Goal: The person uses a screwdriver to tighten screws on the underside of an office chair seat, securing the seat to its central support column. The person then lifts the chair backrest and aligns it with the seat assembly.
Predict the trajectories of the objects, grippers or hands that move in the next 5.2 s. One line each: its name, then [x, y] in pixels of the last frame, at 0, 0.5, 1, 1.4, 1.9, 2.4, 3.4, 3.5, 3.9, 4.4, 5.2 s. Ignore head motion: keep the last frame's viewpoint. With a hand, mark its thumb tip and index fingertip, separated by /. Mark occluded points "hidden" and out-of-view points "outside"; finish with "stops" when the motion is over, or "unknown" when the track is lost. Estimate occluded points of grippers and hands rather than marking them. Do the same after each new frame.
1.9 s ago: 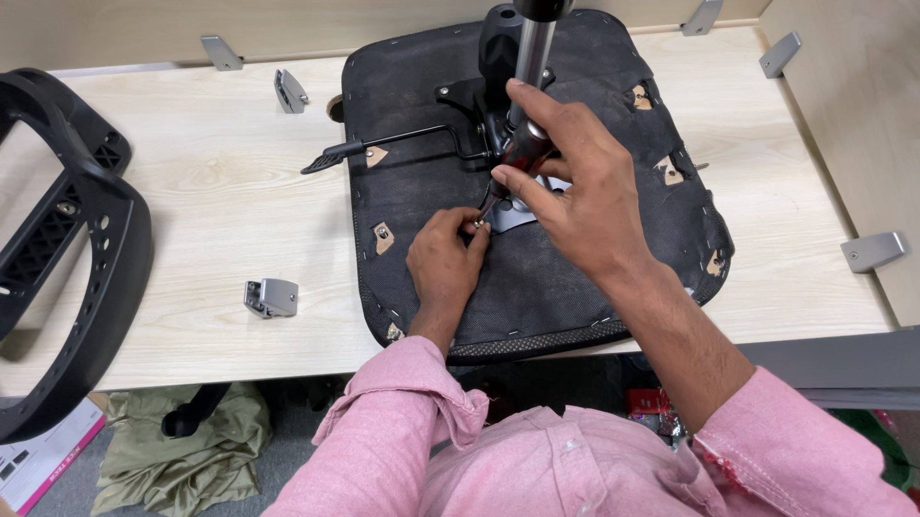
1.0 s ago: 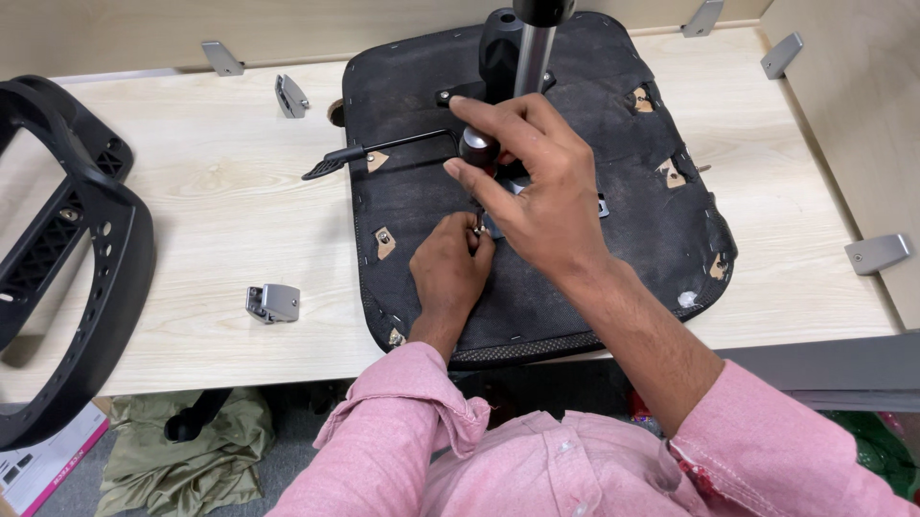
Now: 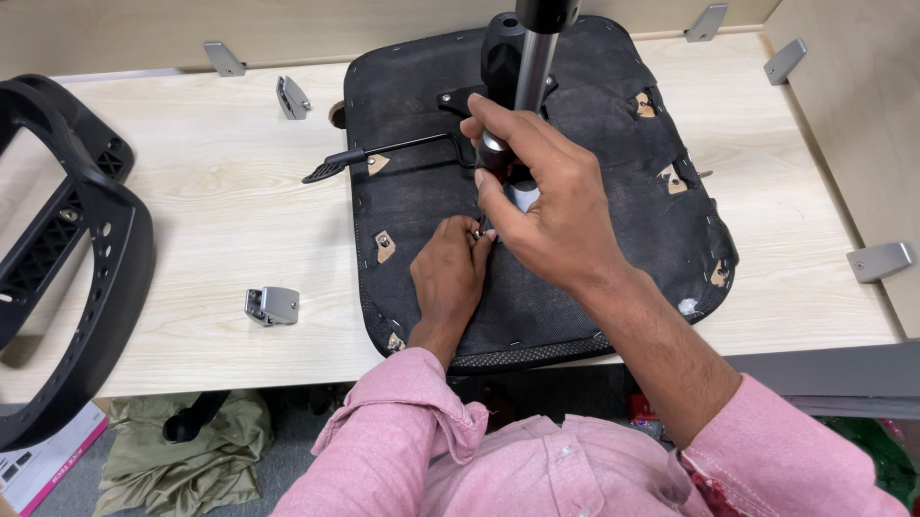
red and black screwdriver: [490, 162] [484, 170] [478, 171] [471, 171] [473, 176] [488, 167] [476, 157] [482, 160] [484, 154] [479, 162] [487, 155]
right hand: [484, 177]/[474, 110] [479, 191]/[465, 112] [456, 192]/[461, 126] [463, 191]/[445, 127] [464, 191]/[446, 136] [471, 178]/[466, 124] [461, 172]/[454, 109] [479, 172]/[462, 107] [473, 162]/[468, 112] [459, 173]/[463, 123] [492, 160]/[482, 112]

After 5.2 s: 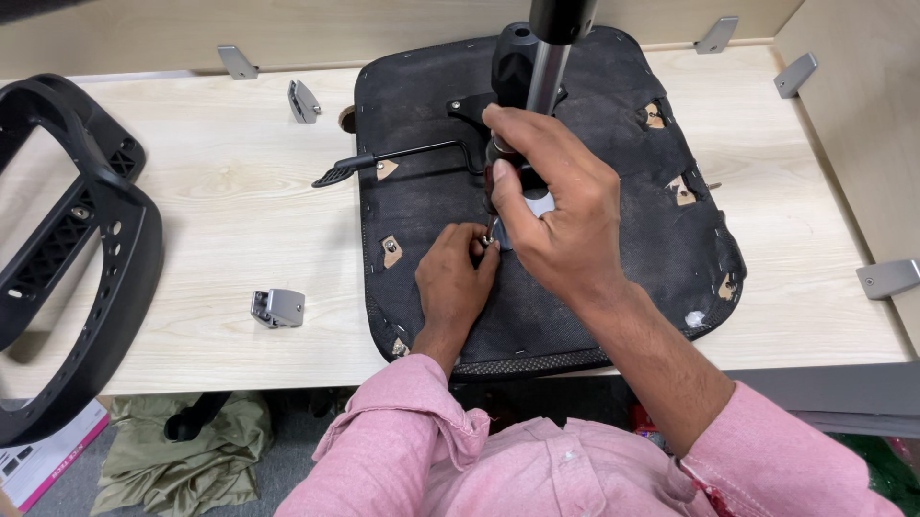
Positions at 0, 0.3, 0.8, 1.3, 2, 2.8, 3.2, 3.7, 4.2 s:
red and black screwdriver: [497, 164] [499, 158] [500, 163] [495, 169] [502, 164] [502, 176] [506, 175] [509, 186] [583, 199]
right hand: [501, 169]/[494, 121] [501, 167]/[496, 122] [488, 172]/[489, 128] [478, 179]/[475, 131] [493, 169]/[493, 127] [503, 156]/[499, 107] [524, 150]/[508, 102] [497, 162]/[492, 123] [634, 157]/[638, 136]

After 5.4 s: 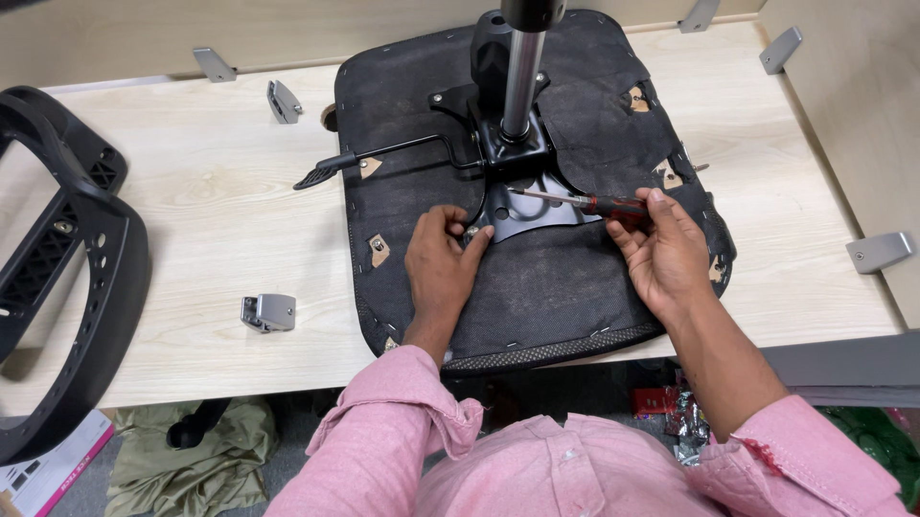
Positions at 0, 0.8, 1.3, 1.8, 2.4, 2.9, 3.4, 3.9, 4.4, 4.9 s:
red and black screwdriver: [592, 204] [593, 208] [586, 215] [589, 207] [589, 209] [586, 213] [585, 214] [580, 221] [586, 208] [593, 205]
small silver screw: [470, 231] hidden hidden [479, 231] [476, 228] [472, 226] [477, 233] [461, 227] [475, 242] [503, 242]
left hand: [488, 235]/[463, 222] [486, 235]/[497, 217] [498, 215]/[471, 218] [485, 231]/[486, 213] [498, 226]/[484, 224] [489, 221]/[469, 234] [491, 240]/[486, 220] [487, 216]/[460, 234] [478, 229]/[464, 216] [502, 227]/[489, 227]
right hand: [658, 193]/[639, 197] [657, 196]/[640, 198] [650, 196]/[634, 201] [653, 195]/[635, 198] [653, 195]/[636, 198] [650, 196]/[634, 200] [652, 196]/[634, 199] [646, 203]/[630, 206] [653, 200]/[636, 211] [582, 243]/[582, 221]

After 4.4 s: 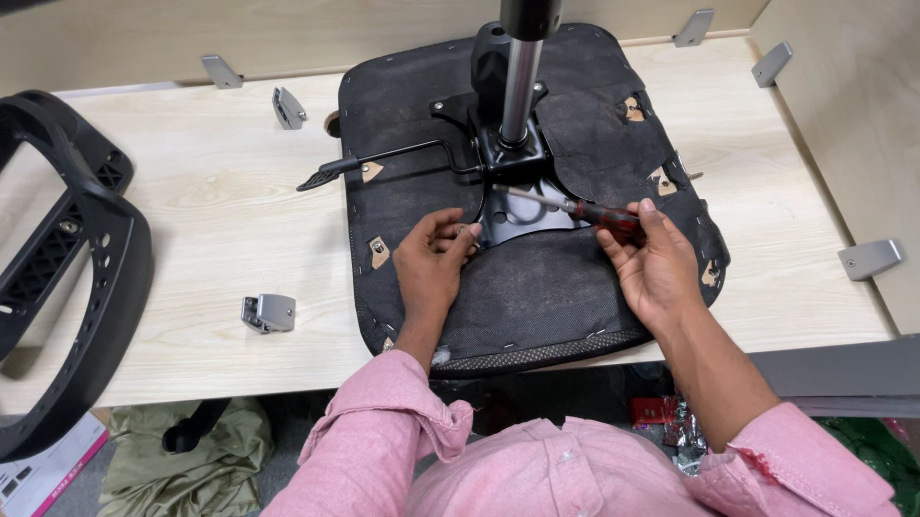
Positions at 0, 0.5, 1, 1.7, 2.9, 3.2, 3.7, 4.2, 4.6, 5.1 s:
red and black screwdriver: [582, 210] [588, 205] [590, 203] [745, 136] [720, 155] [725, 139] [626, 185] [624, 68] [604, 60] [599, 56]
small silver screw: [473, 241] [501, 241] [554, 227] [696, 159] hidden hidden hidden hidden hidden hidden
left hand: [476, 228]/[462, 215] [499, 226]/[486, 226] [550, 226]/[543, 221] [505, 238]/[494, 212] [504, 244]/[500, 222] [478, 232]/[476, 218] [486, 240]/[466, 204] [486, 244]/[472, 211] stops
right hand: [647, 202]/[631, 213] [577, 242]/[577, 221] [560, 237]/[559, 233] [705, 170]/[709, 167] [699, 190]/[712, 187] [707, 180]/[723, 166] [633, 203]/[651, 178] [656, 48]/[682, 34] [619, 37]/[642, 22] [610, 32]/[635, 17]

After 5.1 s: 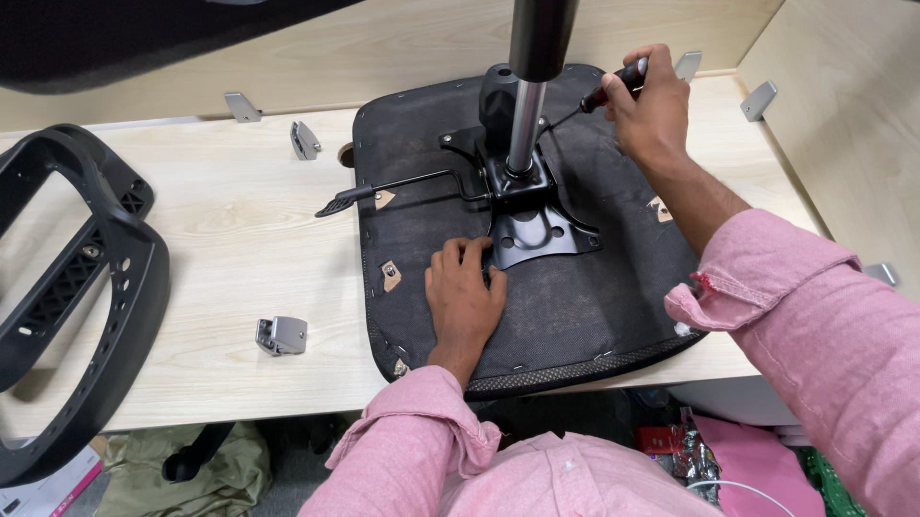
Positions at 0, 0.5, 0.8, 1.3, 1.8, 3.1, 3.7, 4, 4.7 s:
red and black screwdriver: [597, 98] [582, 124] [494, 145] [436, 67] [450, 71] [453, 66] [454, 77] [450, 95] [452, 97]
left hand: [491, 269]/[484, 243] [492, 270]/[477, 238] [484, 247]/[467, 223] [478, 217]/[440, 169] [452, 218]/[433, 149] [473, 201]/[441, 150] [472, 144]/[423, 107] [471, 152]/[434, 98] [471, 154]/[444, 110]
right hand: [607, 76]/[629, 64] [564, 97]/[592, 78] [482, 132]/[494, 93] [423, 37]/[436, 16] [447, 42]/[459, 22] [456, 47]/[468, 13] [450, 31]/[459, 36] [457, 36]/[456, 52] [454, 19]/[460, 43]

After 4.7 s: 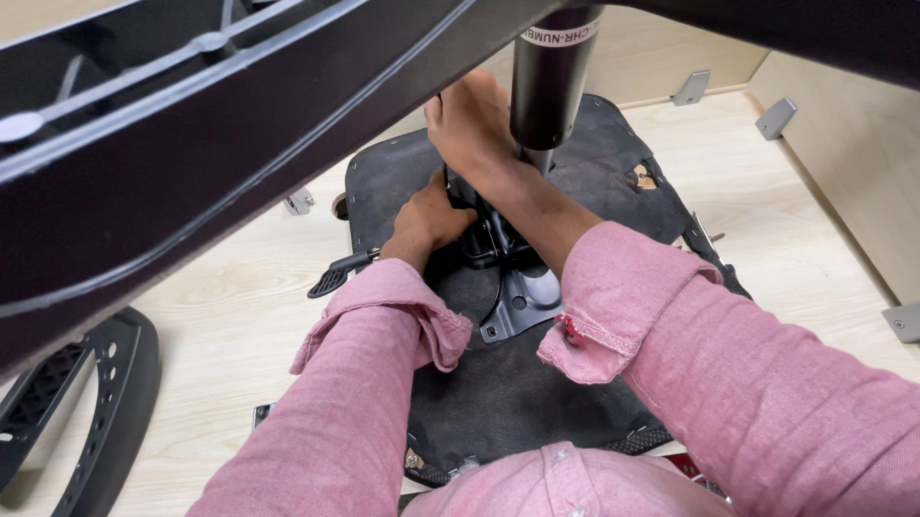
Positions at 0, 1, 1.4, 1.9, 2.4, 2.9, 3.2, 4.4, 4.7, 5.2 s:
red and black screwdriver: [444, 167] [440, 158] [431, 134] [438, 154] [444, 173] [442, 164] [441, 162] [440, 151] [443, 155] [441, 168]
left hand: [469, 216]/[434, 168] [471, 220]/[429, 169] [472, 228]/[432, 171] [476, 223]/[442, 162] [473, 224]/[440, 168] [471, 225]/[435, 161] [470, 226]/[429, 164] [458, 229]/[415, 161] [458, 228]/[416, 160] [460, 228]/[422, 163]
right hand: [438, 87]/[447, 111] [414, 90]/[428, 96] [425, 106]/[427, 104] [428, 96]/[428, 103] [415, 102]/[429, 116] [420, 90]/[426, 101] [414, 115]/[426, 116] [412, 82]/[434, 92] [429, 82]/[437, 95] [421, 99]/[427, 115]

